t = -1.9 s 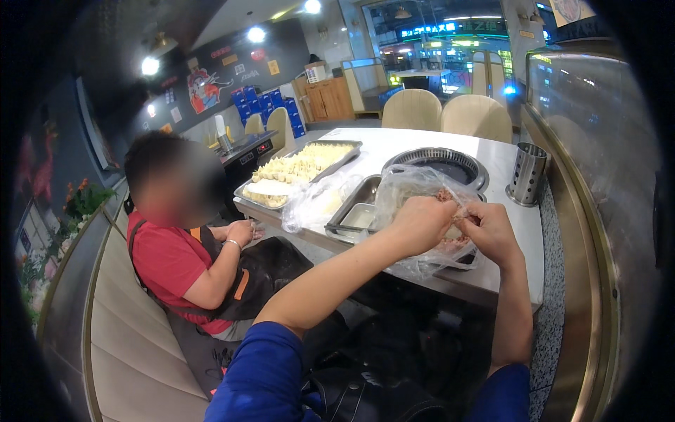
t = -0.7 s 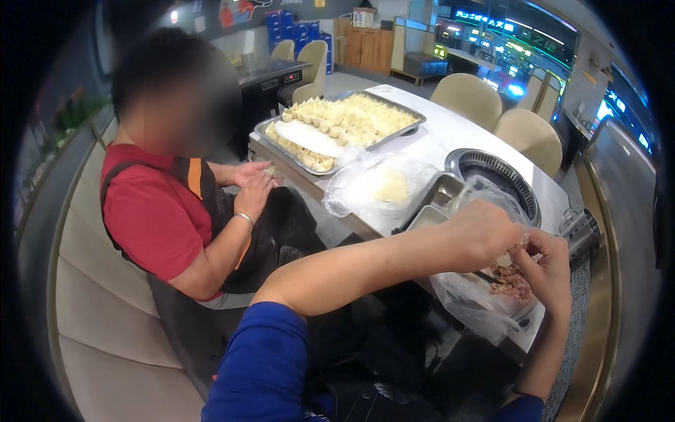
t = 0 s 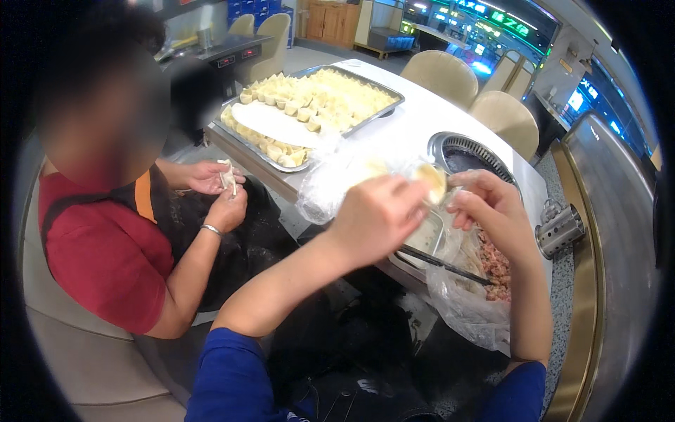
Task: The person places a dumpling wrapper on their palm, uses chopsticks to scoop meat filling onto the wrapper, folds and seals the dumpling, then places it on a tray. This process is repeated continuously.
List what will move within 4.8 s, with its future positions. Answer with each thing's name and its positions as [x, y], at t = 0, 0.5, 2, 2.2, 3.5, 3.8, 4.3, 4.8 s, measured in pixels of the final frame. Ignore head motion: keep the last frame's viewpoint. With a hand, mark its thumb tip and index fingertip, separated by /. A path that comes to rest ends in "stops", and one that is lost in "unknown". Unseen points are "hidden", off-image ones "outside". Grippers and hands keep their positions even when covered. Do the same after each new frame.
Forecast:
folded dumpling: [429, 184] [298, 117] hidden hidden hidden hidden hidden hidden
pale yellow dumpling wrapper: [372, 169] [372, 169] [347, 187] [367, 179] [366, 297] [372, 289] [459, 289] [452, 292]
pair of black chopsticks: [445, 265] [445, 265] [445, 265] [445, 265] [421, 255] [424, 242] [557, 272] [546, 256]
left hand: [414, 207]/[419, 183] [302, 126]/[300, 114] [405, 260]/[399, 254] [433, 263]/[431, 259] [302, 274]/[347, 238] [319, 270]/[355, 235] [422, 260]/[450, 243] [423, 270]/[446, 252]
right hand: [461, 198]/[456, 190] [533, 236]/[526, 231] [356, 178]/[358, 180] [376, 152]/[375, 160] [434, 257]/[435, 248] [430, 253]/[433, 244] [542, 270]/[538, 270] [526, 252]/[524, 257]

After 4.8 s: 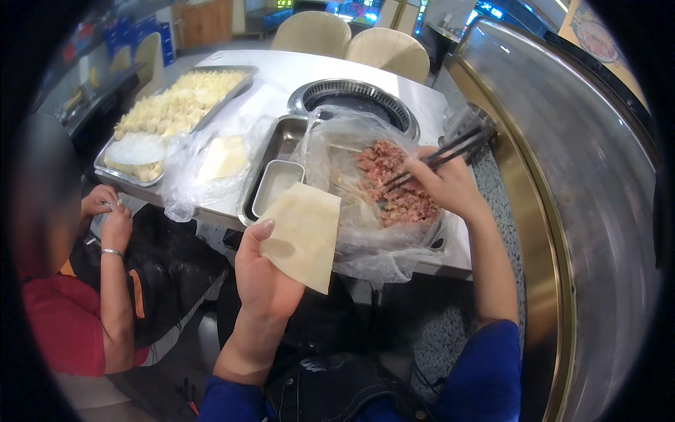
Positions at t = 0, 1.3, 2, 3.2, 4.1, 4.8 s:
pale yellow dumpling wrapper: [303, 235] [329, 199] [309, 201] [334, 205] [292, 235] [325, 221]
pair of black chopsticks: [435, 159] [439, 186] [453, 175] [442, 225] [275, 184] [351, 210]
left hand: [267, 223]/[299, 196] [284, 170]/[323, 158] [260, 179]/[300, 161] [284, 180]/[328, 164] [232, 220]/[280, 194] [318, 184]/[327, 170]
right hand: [412, 164]/[415, 170] [460, 172]/[445, 175] [439, 160]/[431, 171] [440, 212]/[427, 210] [333, 193]/[331, 189] [331, 218]/[334, 211]

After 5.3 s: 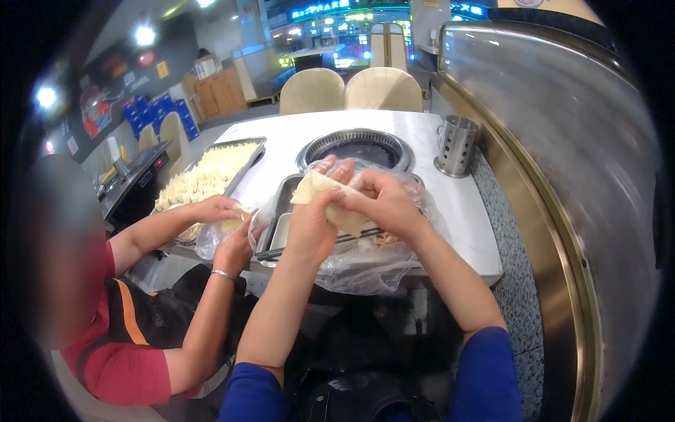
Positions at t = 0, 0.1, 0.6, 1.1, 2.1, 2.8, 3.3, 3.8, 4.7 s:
pale yellow dumpling wrapper: [329, 197] [347, 186] [375, 178] [373, 181] [331, 193] [254, 290] [275, 286] [285, 262] [268, 230]
pair of black chopsticks: [335, 241] [335, 241] [335, 241] [335, 241] [335, 241] [358, 213] [304, 213] [321, 208] [332, 189]
left hand: [339, 190]/[337, 162] [346, 186]/[349, 169] [366, 188]/[368, 177] [366, 191]/[370, 180] [332, 184]/[350, 173] [244, 280]/[265, 263] [260, 272]/[282, 260] [275, 246]/[295, 236] [239, 216]/[256, 197]
right hand: [342, 199]/[352, 198] [361, 189]/[367, 186] [385, 191]/[383, 181] [381, 190]/[377, 185] [361, 188]/[350, 193] [344, 192]/[349, 188] [289, 223]/[293, 219] [352, 176]/[339, 189] [355, 159]/[346, 172]

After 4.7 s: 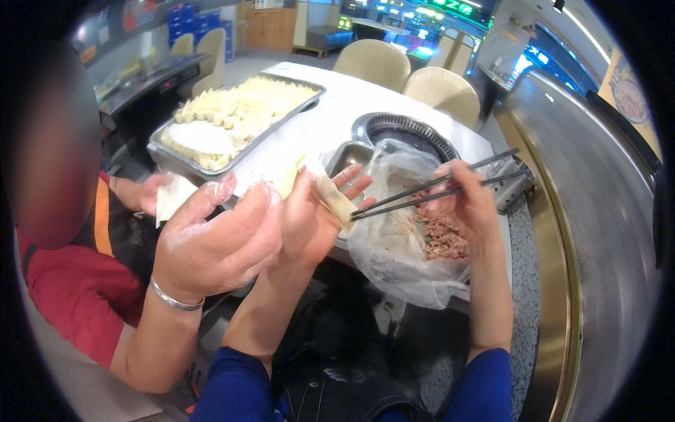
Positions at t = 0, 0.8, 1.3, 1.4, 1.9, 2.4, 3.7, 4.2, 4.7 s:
pale yellow dumpling wrapper: [331, 196] [318, 255] [408, 195] [431, 200] [456, 200] [486, 216] [486, 255] [468, 250] [456, 257]
pair of black chopsticks: [438, 188] [339, 191] [369, 211] stops
left hand: [304, 167]/[330, 152] [295, 231]/[317, 211] [393, 182]/[411, 163] [410, 184]/[427, 169] [442, 200]/[449, 187] [482, 210]/[488, 212] [482, 245]/[483, 231] [470, 240]/[465, 236] [455, 245]/[443, 244]
right hand: [458, 165]/[440, 172] [359, 198]/[356, 195] [426, 226]/[427, 231] [452, 217]/[447, 215] [475, 206]/[470, 203] [495, 223]/[495, 217] [497, 260]/[493, 252] [476, 246]/[477, 251] [464, 252]/[467, 256]

